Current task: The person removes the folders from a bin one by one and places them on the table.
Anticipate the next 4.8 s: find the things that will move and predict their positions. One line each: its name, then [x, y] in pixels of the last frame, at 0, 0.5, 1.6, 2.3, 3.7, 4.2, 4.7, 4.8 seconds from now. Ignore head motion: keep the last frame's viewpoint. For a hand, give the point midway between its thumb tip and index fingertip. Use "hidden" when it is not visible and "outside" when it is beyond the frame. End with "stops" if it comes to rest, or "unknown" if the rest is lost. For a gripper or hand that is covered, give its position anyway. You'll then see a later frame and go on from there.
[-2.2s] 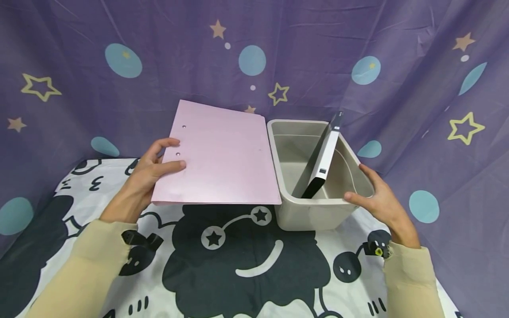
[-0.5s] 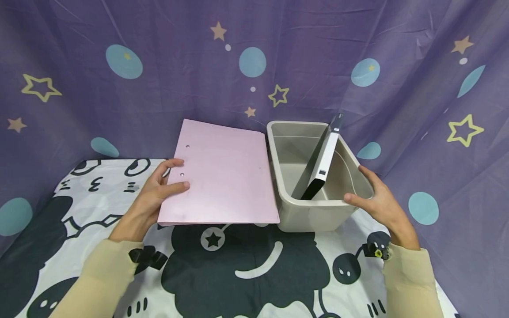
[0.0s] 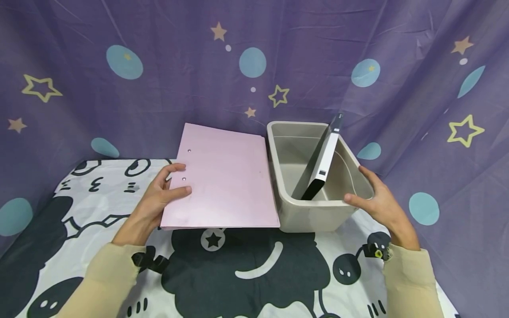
pink folder: [224, 177] [224, 180] [225, 186] [227, 188] [231, 193] stops
left hand: [184, 178] [185, 181] [188, 187] [191, 189] [198, 195] stops

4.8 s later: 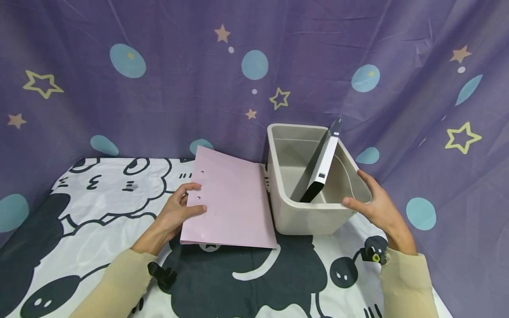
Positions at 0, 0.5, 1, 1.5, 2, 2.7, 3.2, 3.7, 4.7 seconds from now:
left hand: [199, 198] [199, 200] [198, 202] [197, 202] [196, 203] [196, 205] [195, 206] [194, 207] [191, 208]

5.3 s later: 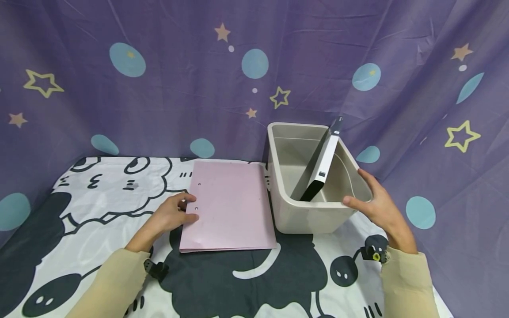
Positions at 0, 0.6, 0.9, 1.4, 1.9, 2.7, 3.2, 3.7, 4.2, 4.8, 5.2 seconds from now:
left hand: [191, 208] [188, 209] [188, 209] [188, 208] [187, 203] [190, 200] [196, 202] [203, 205] [214, 207] [229, 208] [238, 208]

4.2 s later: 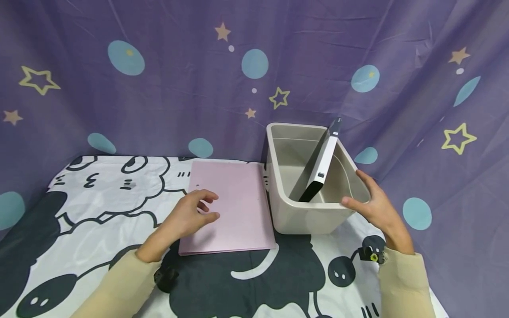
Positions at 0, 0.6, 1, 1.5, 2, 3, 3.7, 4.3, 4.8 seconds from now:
left hand: [212, 207] [228, 208] [237, 208] [246, 205] [255, 204] [273, 194] [287, 190] [301, 187] [312, 183]

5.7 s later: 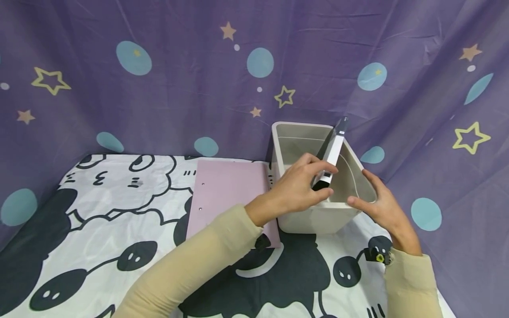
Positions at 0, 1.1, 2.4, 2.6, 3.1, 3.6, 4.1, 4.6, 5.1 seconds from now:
black folder with white spine label: [323, 163] [313, 162] [309, 163] stops
left hand: [329, 182] [311, 175] [304, 165] [307, 163] [311, 160] [311, 158] [308, 158] [309, 158] [305, 157]

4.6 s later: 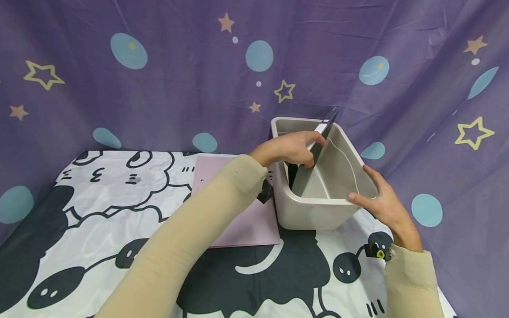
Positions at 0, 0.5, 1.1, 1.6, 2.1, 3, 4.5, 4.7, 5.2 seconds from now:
black folder with white spine label: [309, 157] [307, 156] [305, 154] [302, 152] [299, 152] [299, 152] [296, 145] stops
left hand: [309, 154] [305, 153] [300, 150] [295, 148] [289, 147] [290, 147] [276, 140] [275, 139] [272, 138]

